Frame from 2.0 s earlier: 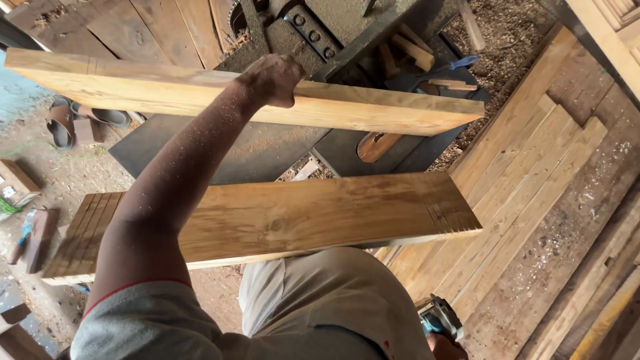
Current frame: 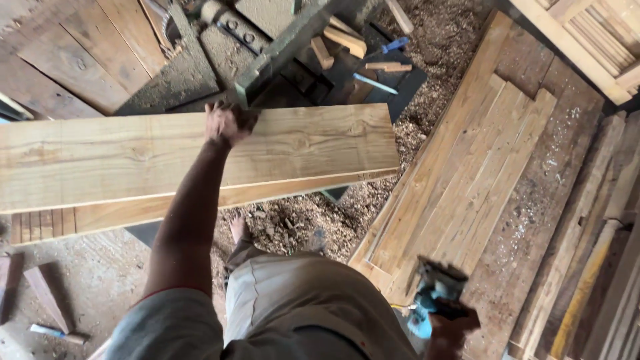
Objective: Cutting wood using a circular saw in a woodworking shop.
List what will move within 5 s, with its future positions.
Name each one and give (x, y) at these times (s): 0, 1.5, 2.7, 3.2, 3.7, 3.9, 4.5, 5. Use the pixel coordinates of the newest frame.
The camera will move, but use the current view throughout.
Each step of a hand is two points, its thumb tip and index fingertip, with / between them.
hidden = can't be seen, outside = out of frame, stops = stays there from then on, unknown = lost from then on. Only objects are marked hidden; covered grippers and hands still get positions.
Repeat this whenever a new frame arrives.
wide pale wooden plank: (185, 154) (212, 151) (210, 147) stops
teal circular saw: hidden (401, 193) (399, 193) (397, 190) (397, 187) (397, 185) (397, 185) (395, 177)
left hand: (256, 114)/(246, 110) (324, 119)/(319, 121) (324, 118)/(307, 105) stops

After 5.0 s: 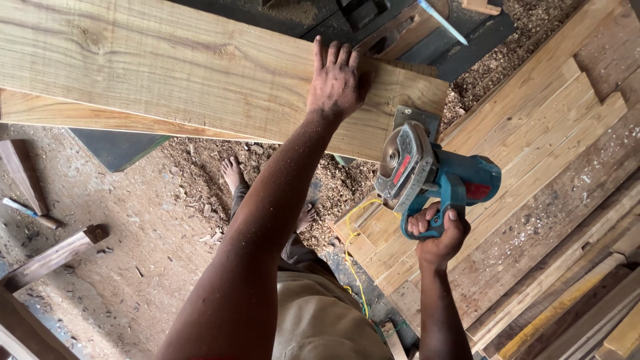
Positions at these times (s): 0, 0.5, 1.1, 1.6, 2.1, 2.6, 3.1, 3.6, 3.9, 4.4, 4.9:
wide pale wooden plank: (207, 73) (206, 74) (208, 72) (207, 70) (207, 69) (206, 67) (206, 69) (203, 66) stops
teal circular saw: (432, 176) (431, 168) (433, 158) (436, 148) (437, 134) (439, 122) (440, 109) (443, 97) (443, 90) (448, 59) (437, 170)
right hand: (453, 214)/(433, 218) (454, 203)/(432, 210) (458, 190)/(435, 199) (459, 179)/(437, 188) (461, 163)/(440, 173) (463, 151)/(442, 161) (465, 134)/(444, 146) (466, 120)/(445, 135) (467, 113)/(444, 124) (477, 77)/(449, 85) (478, 193)/(450, 193)

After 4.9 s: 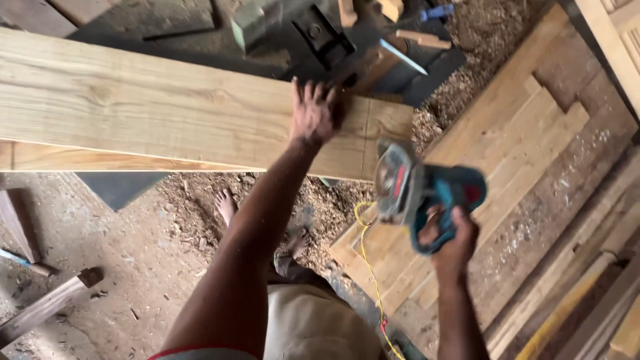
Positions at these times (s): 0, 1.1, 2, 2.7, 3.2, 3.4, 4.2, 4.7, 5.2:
wide pale wooden plank: (198, 114) (195, 116) (196, 111) (195, 111) (196, 121) (195, 118) (191, 112) (178, 101) (194, 107)
teal circular saw: (422, 190) (407, 196) (416, 132) (427, 188) (415, 217) (414, 206) (419, 141) (430, 74) (416, 211)
left hand: (341, 110)/(335, 84) (340, 113)/(335, 88) (344, 108)/(337, 87) (353, 119)/(343, 86) (350, 116)/(343, 90) (347, 118)/(337, 89) (351, 113)/(338, 85) (358, 120)/(341, 77) (357, 114)/(344, 82)
right hand: (461, 208)/(436, 210) (422, 225)/(412, 232) (433, 153)/(422, 164) (460, 208)/(435, 206) (429, 250)/(418, 251) (426, 238)/(416, 242) (437, 164)/(426, 175) (456, 88)/(435, 95) (440, 239)/(423, 237)

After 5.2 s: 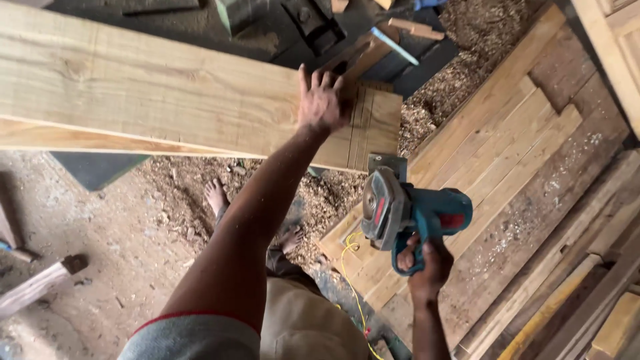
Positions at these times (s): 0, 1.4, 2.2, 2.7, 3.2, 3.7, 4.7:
teal circular saw: (409, 209) (410, 129) (414, 194) (408, 211) (408, 199) (410, 174) (438, 108)
right hand: (432, 238)/(415, 236) (427, 150)/(415, 160) (444, 221)/(425, 218) (429, 247)/(410, 245) (427, 230)/(414, 234) (430, 202)/(416, 209) (472, 126)/(449, 129)

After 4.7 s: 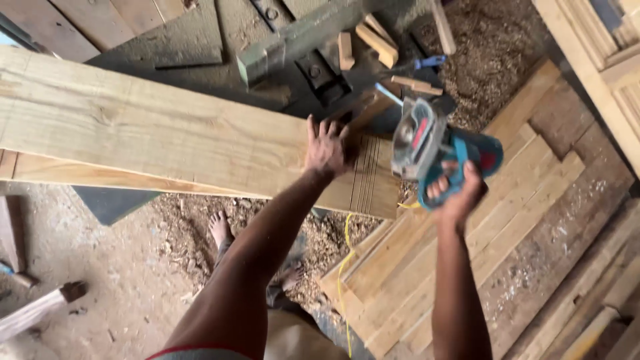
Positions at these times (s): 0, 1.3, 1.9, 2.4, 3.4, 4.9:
wide pale wooden plank: (190, 138) (193, 133) (190, 130) (202, 131) (193, 126) (194, 131)
teal circular saw: (439, 148) (418, 200) (435, 114) (418, 250) (423, 191) (420, 230)
right hand: (473, 166)/(449, 169) (434, 225)/(424, 233) (455, 135)/(438, 140) (441, 281)/(424, 282) (436, 216)/(427, 224) (435, 264)/(423, 267)

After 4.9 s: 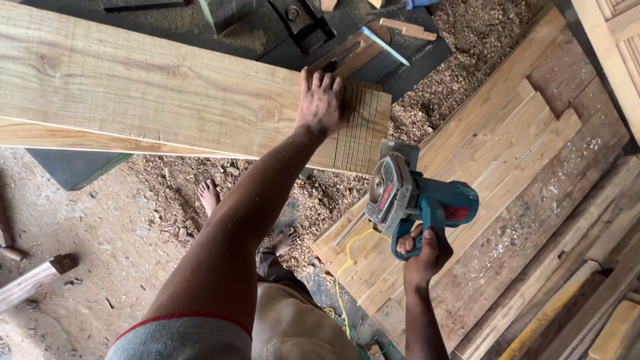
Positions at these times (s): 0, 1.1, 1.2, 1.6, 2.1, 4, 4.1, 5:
wide pale wooden plank: (168, 94) (139, 81) (149, 89) (159, 119) (132, 130) (173, 94) (165, 91) (181, 89)
teal circular saw: (414, 197) (451, 125) (456, 179) (435, 302) (408, 327) hidden (396, 338) (372, 219)
left hand: (351, 105)/(336, 74) (352, 106)/(338, 65) (348, 107)/(334, 67) (226, 95)/(208, 57) (163, 171)/(196, 133) (315, 91)/(301, 62) (312, 90)/(293, 61) (314, 108)/(313, 76)
right hand: (430, 232)/(417, 235) (479, 148)/(458, 150) (486, 196)/(470, 201) (459, 314)/(454, 318) (431, 342)/(426, 344) unknown

